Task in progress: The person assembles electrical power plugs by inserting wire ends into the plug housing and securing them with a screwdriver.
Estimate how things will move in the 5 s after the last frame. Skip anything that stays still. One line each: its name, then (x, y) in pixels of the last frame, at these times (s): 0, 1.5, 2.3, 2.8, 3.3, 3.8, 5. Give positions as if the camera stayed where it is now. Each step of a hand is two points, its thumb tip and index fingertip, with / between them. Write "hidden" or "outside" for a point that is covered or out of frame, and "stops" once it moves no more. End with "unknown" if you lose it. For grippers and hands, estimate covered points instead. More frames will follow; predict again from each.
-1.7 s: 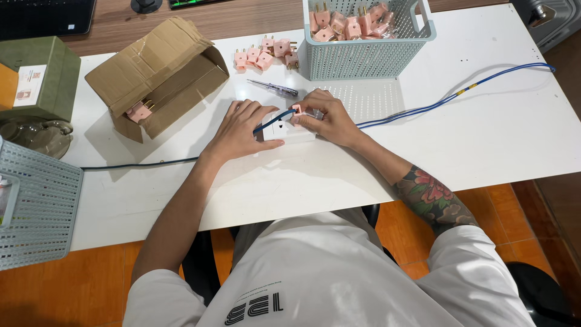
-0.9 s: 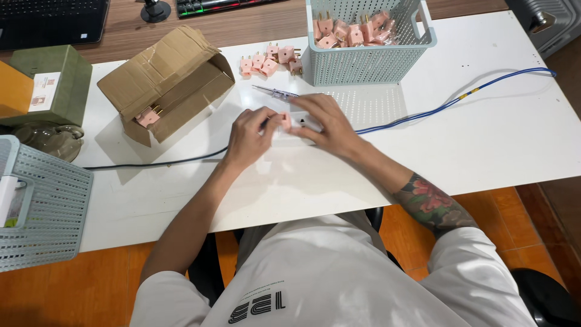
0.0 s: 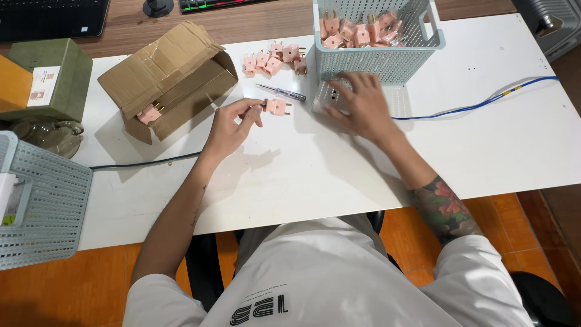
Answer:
pink plug with dark blue cord: (277, 107) (296, 138) stops
clear-handled screwdriver: (282, 93) (306, 119) (306, 124) (306, 129) (305, 128) (297, 128) (306, 125)
left hand: (259, 108)/(266, 108) (297, 146)/(290, 131) stops
right hand: (324, 108)/(326, 83) (310, 115)/(301, 106) (306, 125)/(300, 107) (306, 130)/(300, 118) (300, 129)/(297, 114) (294, 123)/(287, 109) (311, 120)/(301, 108)

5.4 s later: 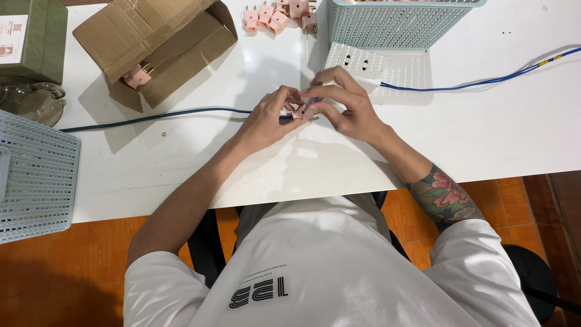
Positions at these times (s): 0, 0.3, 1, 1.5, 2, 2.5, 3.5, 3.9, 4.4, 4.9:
pink plug with dark blue cord: (303, 113) (303, 113) (302, 115) (296, 107) (293, 102) (276, 80) (295, 116) stops
clear-handled screwdriver: (313, 101) (312, 101) (315, 99) (321, 78) (316, 78) (316, 75) (316, 75) (320, 79) (340, 67) (314, 96)
pink plug cover: hidden hidden hidden hidden hidden hidden (316, 87) (316, 100) stops
left hand: (303, 121)/(298, 101) (303, 121)/(298, 101) (303, 124)/(299, 103) (297, 114)/(300, 97) (282, 99)/(288, 82) (261, 73)/(261, 49) (292, 123)/(297, 111) (297, 126)/(299, 114) (303, 127)/(304, 113) (304, 127)/(301, 116)
right hand: (311, 104)/(304, 92) (317, 98)/(308, 88) (316, 100)/(307, 85) (330, 90)/(328, 80) (326, 98)/(327, 89) (303, 117)/(294, 107) (317, 91)/(316, 87) (324, 88)/(327, 80) (339, 68)/(348, 63) (324, 89)/(318, 79)

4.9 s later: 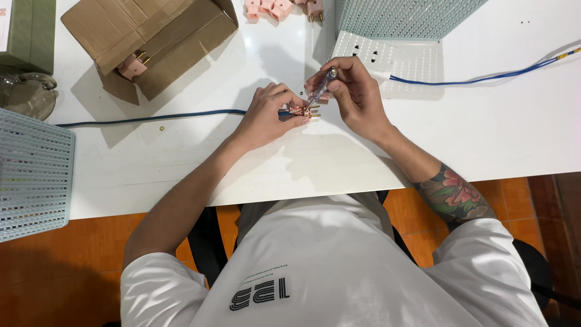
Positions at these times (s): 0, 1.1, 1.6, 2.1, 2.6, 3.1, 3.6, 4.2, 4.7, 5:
small pink cord clamp: hidden hidden hidden hidden hidden (296, 110) (276, 87) stops
left hand: (308, 121)/(304, 109) (308, 121)/(302, 112) (307, 117)/(306, 107) (305, 119)/(307, 106) (304, 120)/(305, 106) (305, 117)/(306, 104) (278, 93)/(278, 87) (298, 121)/(301, 111) stops
right hand: (331, 83)/(324, 71) (313, 91)/(314, 73) (327, 86)/(311, 70) (320, 88)/(310, 73) (316, 91)/(305, 71) (322, 89)/(310, 63) (328, 79)/(329, 49) (316, 87)/(317, 62) (312, 87)/(307, 71) (320, 83)/(312, 62)

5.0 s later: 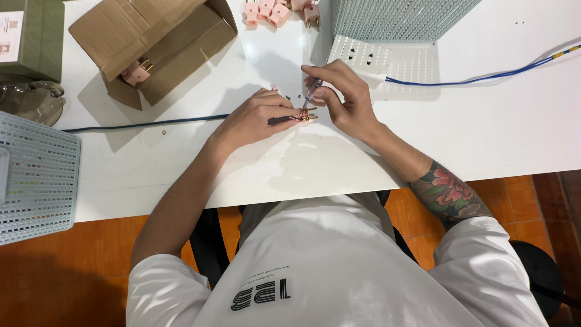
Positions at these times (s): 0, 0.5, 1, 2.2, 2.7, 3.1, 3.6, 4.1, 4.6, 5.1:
right hand: (316, 87)/(306, 66) (316, 89)/(307, 66) (316, 86)/(303, 66) (311, 91)/(303, 75) (307, 96)/(300, 80) (306, 98)/(301, 70) (310, 94)/(304, 71) (314, 90)/(310, 56) (309, 97)/(305, 74) (307, 103)/(300, 85)

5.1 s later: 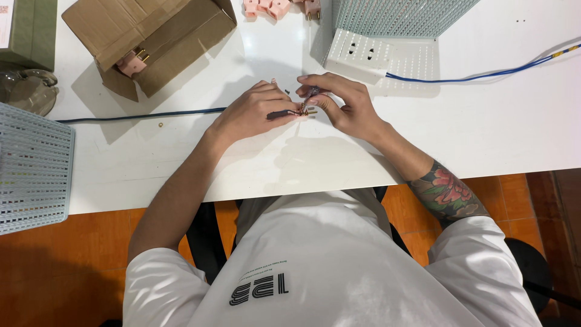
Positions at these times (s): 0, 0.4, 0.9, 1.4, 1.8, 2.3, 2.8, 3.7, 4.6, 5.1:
left hand: (296, 116)/(298, 110) (296, 115)/(295, 112) (295, 114)/(296, 117) (294, 113)/(295, 116) (296, 115)/(297, 115) (295, 115)/(296, 114) (296, 116)/(296, 113) (297, 118)/(295, 102) (299, 111)/(297, 100) (277, 89)/(273, 76)

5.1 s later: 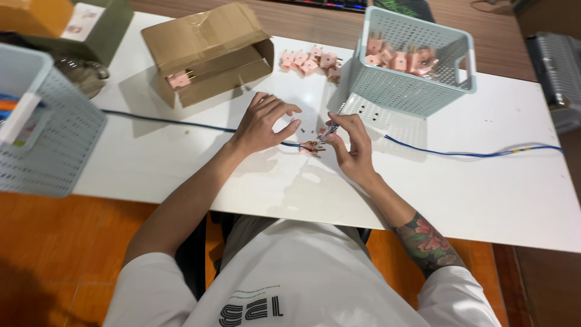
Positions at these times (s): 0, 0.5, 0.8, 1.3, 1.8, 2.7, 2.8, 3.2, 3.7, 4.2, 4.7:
clear-handled screwdriver: (328, 132) (331, 135) (331, 135) (332, 129) (330, 127) (362, 111) (366, 106) (309, 126) (313, 118) (308, 123) (316, 119)
left hand: (300, 122)/(299, 112) (297, 121)/(297, 112) (305, 131)/(307, 122) (314, 155)/(317, 137) (309, 152)/(308, 144) (303, 145)/(309, 129) (302, 139)/(307, 118) (302, 124)/(308, 115) (316, 111)/(322, 110) (270, 109)/(320, 80) (331, 149)/(330, 102)
right hand: (329, 134)/(331, 113) (327, 135)/(325, 119) (325, 136)/(325, 122) (331, 127)/(331, 110) (327, 130)/(332, 107) (355, 111)/(367, 105) (362, 108)/(376, 104) (314, 137)/(321, 128) (318, 131)/(314, 129) (315, 136)/(315, 131) (319, 132)/(322, 134)

